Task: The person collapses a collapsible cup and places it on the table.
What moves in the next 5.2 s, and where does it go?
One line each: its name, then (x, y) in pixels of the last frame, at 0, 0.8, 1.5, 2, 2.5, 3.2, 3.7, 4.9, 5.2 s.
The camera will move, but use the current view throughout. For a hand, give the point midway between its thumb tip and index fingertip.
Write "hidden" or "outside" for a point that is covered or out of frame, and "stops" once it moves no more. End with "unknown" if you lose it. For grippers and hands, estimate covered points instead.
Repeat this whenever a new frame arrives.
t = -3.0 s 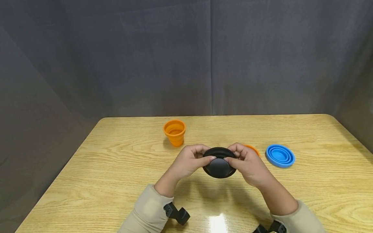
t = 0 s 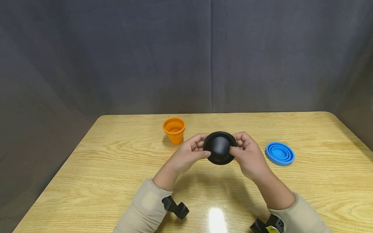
black collapsible cup: (220, 148) (217, 147) (215, 147) (215, 150) (215, 146) (215, 148) (216, 151) (216, 156) (214, 157)
left hand: (212, 143) (212, 143) (209, 142) (210, 155) (209, 147) (209, 148) (209, 144) (205, 149) (204, 149)
right hand: (225, 143) (223, 143) (224, 145) (222, 147) (223, 144) (226, 144) (225, 148) (221, 154) (219, 155)

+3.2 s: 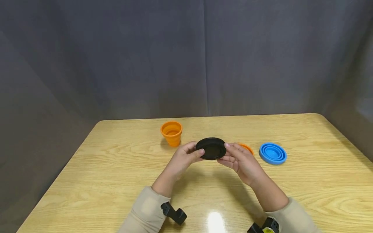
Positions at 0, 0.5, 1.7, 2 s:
black collapsible cup: (211, 149) (212, 151) (212, 156) (211, 157)
right hand: (222, 144) (220, 148) (216, 154) (215, 155)

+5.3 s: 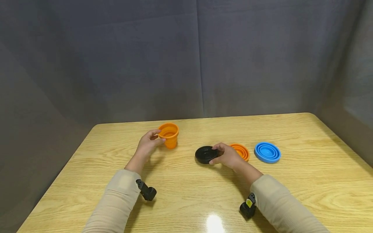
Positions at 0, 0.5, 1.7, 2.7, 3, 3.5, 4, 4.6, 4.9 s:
orange collapsible cup: (169, 135) (169, 136) (176, 139) (196, 151) (200, 154) (204, 157) (206, 155) (205, 163) (206, 167)
left hand: (165, 134) (165, 135) (170, 137) (187, 144) (191, 146) (195, 144) (197, 143) (198, 149) (198, 154)
right hand: (210, 153) (211, 155) (213, 146) (212, 141) (210, 142) (213, 146) (216, 146) (215, 152) (213, 153)

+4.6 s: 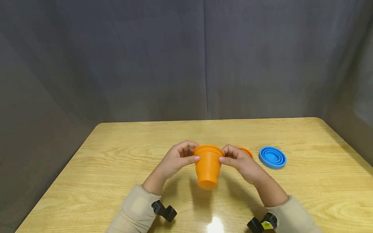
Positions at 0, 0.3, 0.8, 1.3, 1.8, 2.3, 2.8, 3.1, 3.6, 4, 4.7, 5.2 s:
orange collapsible cup: (208, 166) (209, 171) (210, 174) (210, 168) (207, 159) (206, 159) (209, 157) (209, 158) (208, 157) (208, 160) (210, 166) (210, 171)
left hand: (200, 151) (201, 156) (202, 160) (203, 157) (199, 150) (199, 150) (201, 151) (203, 151) (200, 151) (199, 154) (203, 158) (206, 162)
right hand: (218, 156) (216, 157) (216, 161) (216, 159) (215, 153) (212, 158) (216, 154) (216, 154) (217, 155) (217, 157) (215, 158) (214, 162)

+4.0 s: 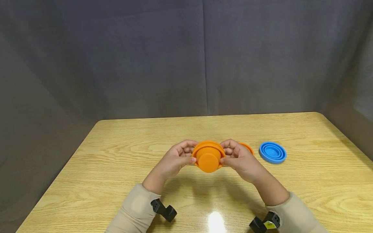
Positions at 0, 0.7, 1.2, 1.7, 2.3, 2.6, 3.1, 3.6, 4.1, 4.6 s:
orange collapsible cup: (209, 156) (210, 162) (210, 167) (211, 167) (211, 164) (210, 161) (210, 161) (208, 159) stops
left hand: (199, 150) (203, 154) (206, 158) (207, 159) (206, 156) (204, 152) (204, 151) (203, 150) (204, 153) (202, 153)

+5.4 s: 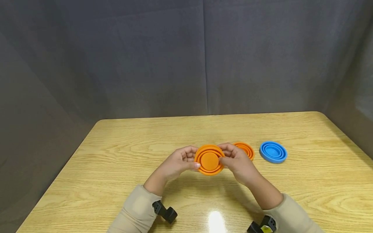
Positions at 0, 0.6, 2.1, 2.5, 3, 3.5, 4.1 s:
orange collapsible cup: (210, 160) (211, 153) (201, 153) (199, 152) (189, 152) (179, 154) (175, 153)
left hand: (202, 157) (203, 149) (193, 148) (190, 148) (182, 147) (174, 149) (170, 150)
right hand: (215, 152) (217, 145) (209, 151) (209, 150) (199, 149) (190, 150) (184, 151)

